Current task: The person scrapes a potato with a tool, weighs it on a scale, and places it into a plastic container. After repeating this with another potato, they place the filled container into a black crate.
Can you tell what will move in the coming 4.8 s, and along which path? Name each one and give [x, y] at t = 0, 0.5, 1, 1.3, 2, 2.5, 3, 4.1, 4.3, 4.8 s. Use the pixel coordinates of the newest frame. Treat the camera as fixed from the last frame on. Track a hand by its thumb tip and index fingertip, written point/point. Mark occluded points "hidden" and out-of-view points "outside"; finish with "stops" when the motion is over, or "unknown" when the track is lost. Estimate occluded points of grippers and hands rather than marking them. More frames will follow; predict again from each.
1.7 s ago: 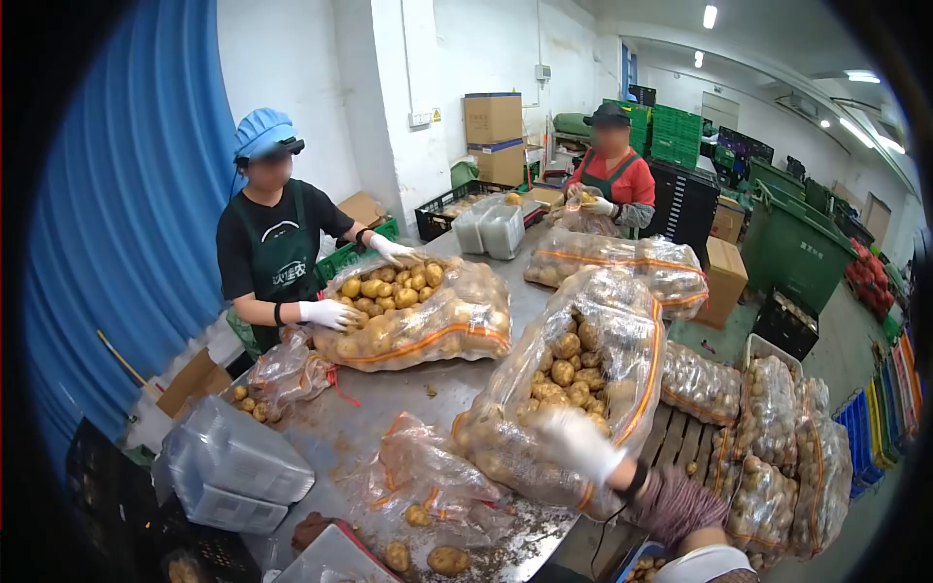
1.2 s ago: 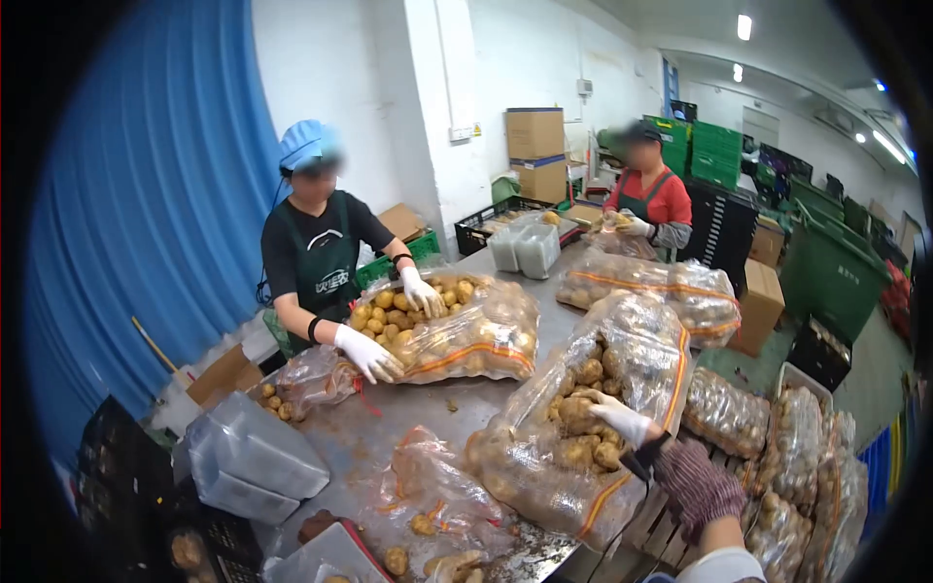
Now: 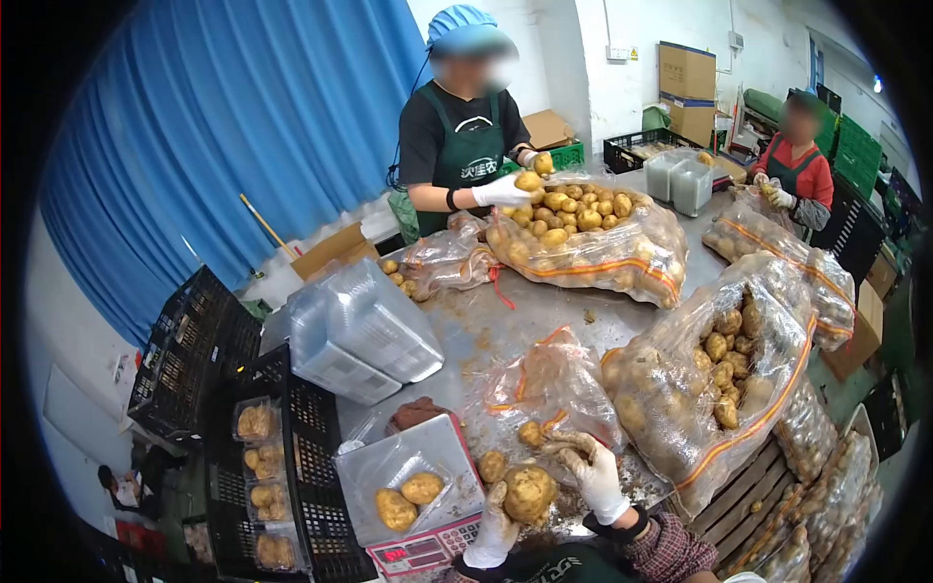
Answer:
large scraped potato: [528, 493] [514, 486] [512, 491] [514, 497] [497, 488] [535, 476] [545, 488] [463, 493] [484, 486] [495, 484]
left hand: [500, 482]/[525, 467] [533, 500]/[504, 463] [533, 509]/[495, 465] [536, 519]/[496, 472] [522, 508]/[480, 463] [509, 485]/[505, 464] [518, 471]/[514, 452] [425, 486]/[458, 469] [441, 480]/[476, 463] [463, 478]/[489, 461]
right hand: [561, 455]/[550, 443] [536, 497]/[533, 468] [545, 491]/[546, 470] [540, 506]/[542, 487] [527, 474]/[516, 447] [554, 478]/[535, 455] [572, 490]/[547, 464] [597, 445]/[600, 446] [597, 442]/[598, 433] [600, 501]/[612, 474]

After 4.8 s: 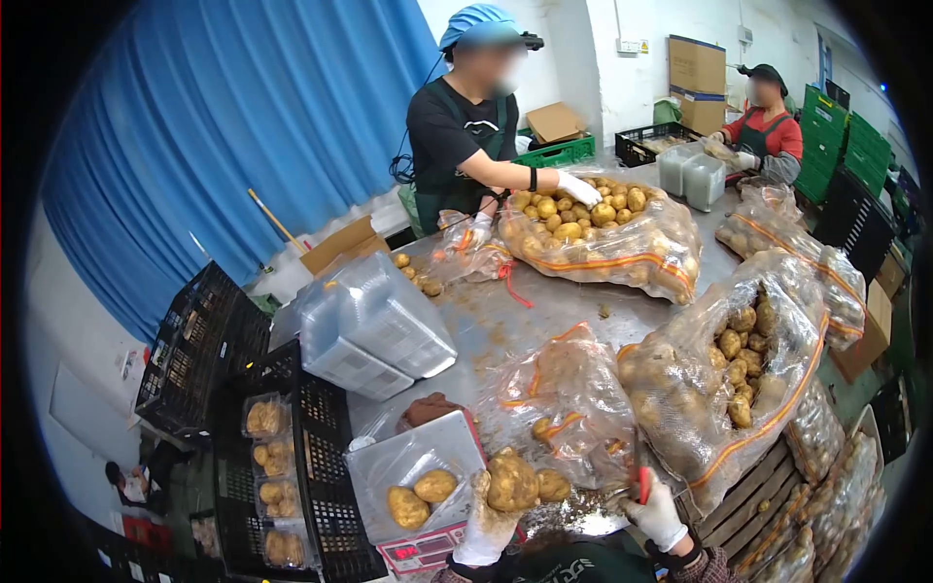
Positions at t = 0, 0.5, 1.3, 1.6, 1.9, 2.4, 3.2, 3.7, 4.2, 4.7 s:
large scraped potato: [510, 482] [506, 501] [512, 504] [511, 506] [508, 505] [506, 505] [508, 515] [504, 515] [506, 517] [493, 498]
red-handled knife: [641, 475] [544, 500] [556, 480] [564, 478] [562, 483] [560, 488] [563, 484] [569, 508] [561, 492] outside
left hand: [478, 477]/[504, 459] [477, 495]/[499, 469] [480, 496]/[506, 472] [470, 493]/[512, 473] [470, 496]/[505, 474] [455, 494]/[512, 477] [471, 500]/[508, 481] [478, 512]/[507, 484] [483, 512]/[505, 486] [479, 502]/[477, 477]
right hand: [616, 500]/[628, 473] [563, 509]/[566, 484] [568, 501]/[571, 474] [573, 497]/[576, 467] [563, 508]/[574, 479] [566, 503]/[576, 476] [577, 492]/[582, 467] [584, 519]/[584, 499] [547, 507]/[559, 483] [525, 569]/[522, 557]

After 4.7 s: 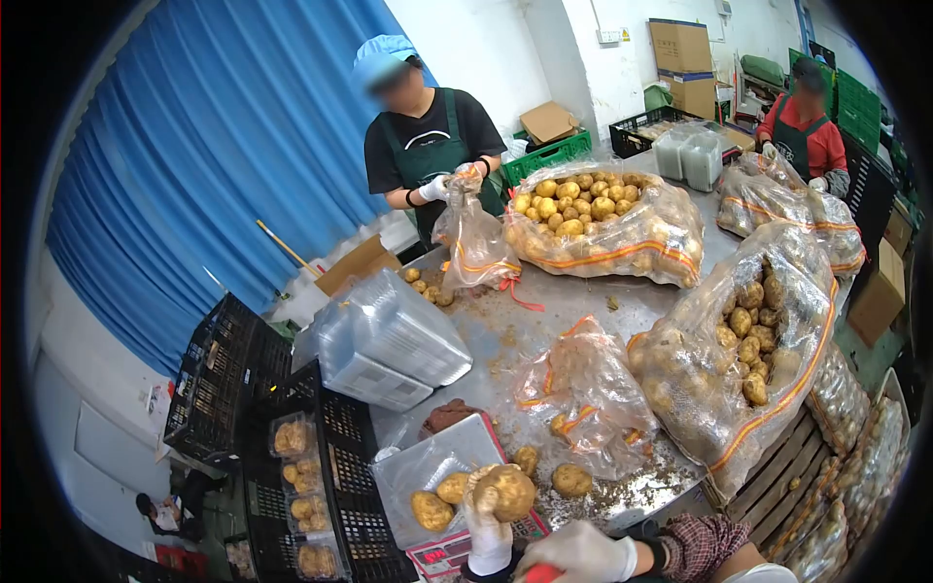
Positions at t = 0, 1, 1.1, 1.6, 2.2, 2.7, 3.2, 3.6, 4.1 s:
red-handled knife: [536, 574] [574, 504] [575, 504] [570, 506] [562, 468] [551, 486] [557, 473] [548, 497] [550, 488]
left hand: [492, 496]/[491, 474] [479, 501]/[505, 480] [482, 503]/[506, 481] [481, 506]/[499, 482] [469, 495]/[513, 472] [470, 490]/[513, 467] [477, 489]/[513, 470] [483, 489]/[519, 466] [478, 490]/[511, 469]
right hand: [538, 559]/[535, 548] [580, 515]/[595, 498] [581, 516]/[597, 499] [573, 520]/[590, 496] [561, 486]/[569, 462] [549, 497]/[568, 474] [556, 490]/[573, 468] [553, 500]/[568, 478] [554, 498]/[564, 470]

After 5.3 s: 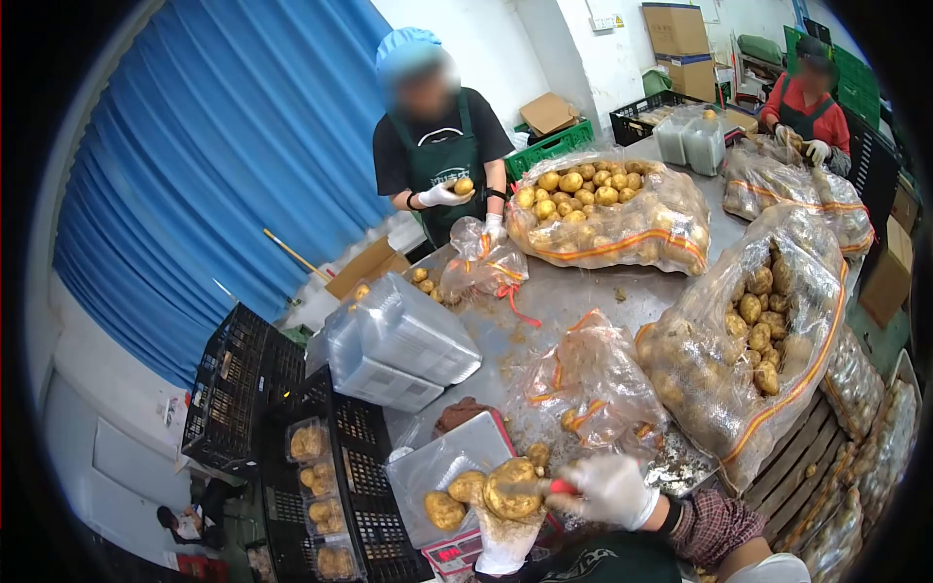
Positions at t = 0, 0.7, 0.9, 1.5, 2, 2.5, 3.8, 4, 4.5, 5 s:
large scraped potato: [513, 490] [517, 496] [518, 497] [498, 511] [519, 511] [420, 472] [440, 478] [350, 459] [261, 462] [319, 464]
small oval potato: [466, 487] [466, 487] [466, 487] [466, 487] [466, 487] [466, 487] [470, 488] [391, 487] [265, 490] [327, 482]
oblong yellow potato: [445, 510] [445, 510] [445, 510] [445, 510] [445, 510] [445, 510] [444, 510] [357, 510] [247, 477] [308, 481]
red-handled knife: [548, 487] [588, 427] [560, 479] [605, 416] [607, 405] stops
clear plastic container: [456, 496] [456, 496] [456, 496] [456, 496] [456, 496] [456, 496] [448, 491] [365, 480] [259, 475] [318, 476]
clear plastic container: hidden hidden hidden hidden hidden [355, 331] [355, 331] [355, 331] [352, 320] [377, 312]
left hand: [465, 495]/[513, 467] [479, 502]/[512, 466] [477, 504]/[511, 472] [463, 514]/[512, 486] [492, 504]/[511, 484] [395, 537]/[398, 518] [440, 539]/[438, 540] [353, 547]/[342, 536] [244, 485]/[251, 474] [308, 481]/[316, 489]
right hand: [551, 505]/[567, 481] [579, 450]/[600, 441] [562, 476]/[583, 461] [603, 427]/[617, 424] [505, 525]/[497, 487] [434, 485]/[409, 457] [500, 469]/[492, 465] [427, 482]/[423, 463] [359, 360]/[361, 356] [407, 343]/[409, 333]

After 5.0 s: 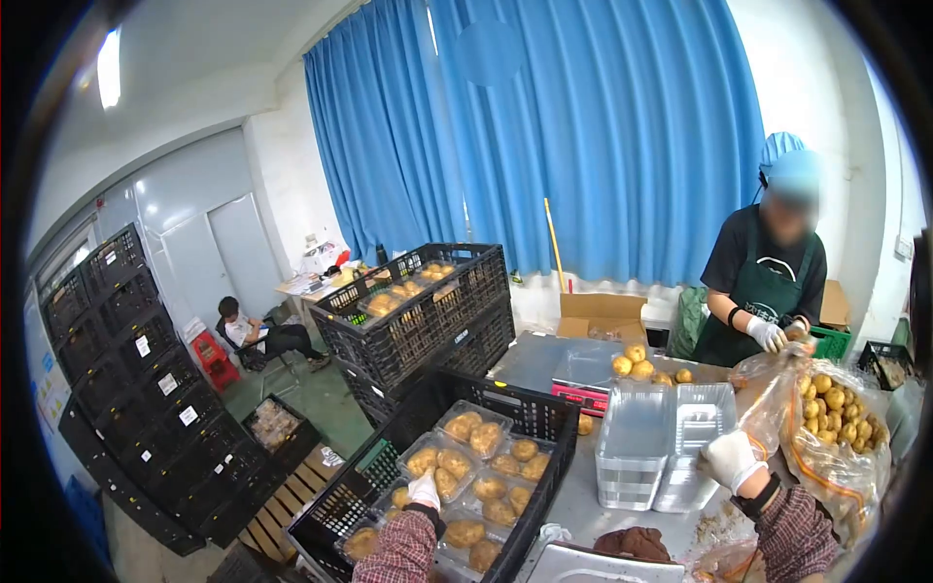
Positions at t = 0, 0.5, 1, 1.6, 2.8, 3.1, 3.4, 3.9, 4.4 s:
clear plastic container: [439, 468] [452, 481] stops
clear plastic container: [703, 417] [721, 482] outside outside stops
left hand: [428, 467]/[424, 475] outside/[548, 536] outside outside unknown
right hand: [701, 468]/[710, 460] [682, 550]/[688, 540] outside outside unknown

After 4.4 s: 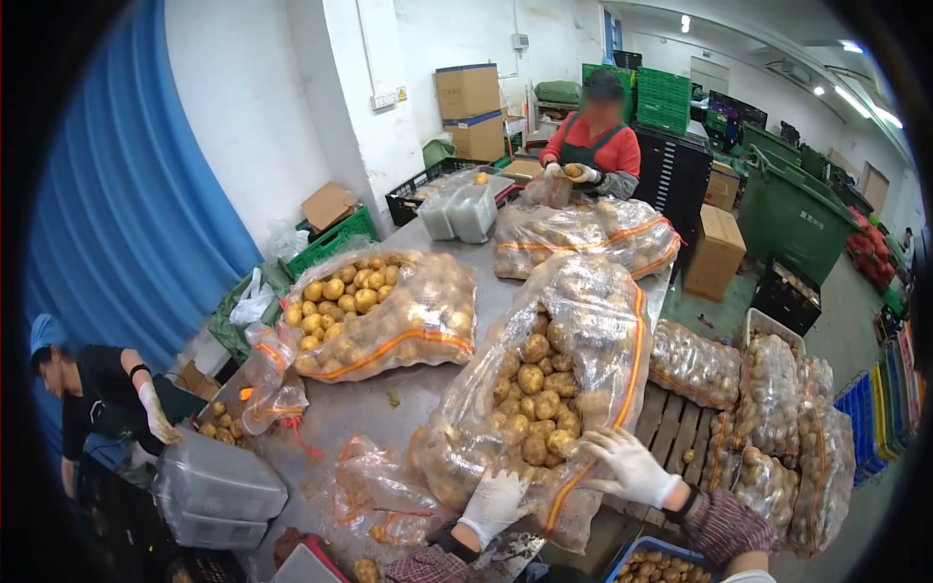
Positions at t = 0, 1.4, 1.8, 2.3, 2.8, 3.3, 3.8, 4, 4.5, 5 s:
large plastic sack of potatoes: [539, 391] [487, 434] stops
dark potato: hidden hidden hidden hidden [451, 399] [647, 544] hidden hidden hidden hidden
large round potato: hidden [401, 471] [401, 471] [401, 471] [415, 475] [409, 468] [384, 566] outside outside outside
left hand: [537, 504]/[524, 476] [382, 447]/[366, 410] [387, 449]/[372, 410] [384, 466]/[375, 437] [414, 468]/[412, 461] [418, 475]/[402, 452] outside/[366, 548] outside/[358, 570] outside outside
right hand: [590, 487]/[592, 448] [466, 400]/[466, 398] [450, 395]/[452, 394] [447, 395]/[447, 384] [454, 399]/[458, 382] [633, 527]/[633, 489] [394, 544]/[382, 525] [400, 569]/[386, 548] outside/[388, 576] outside

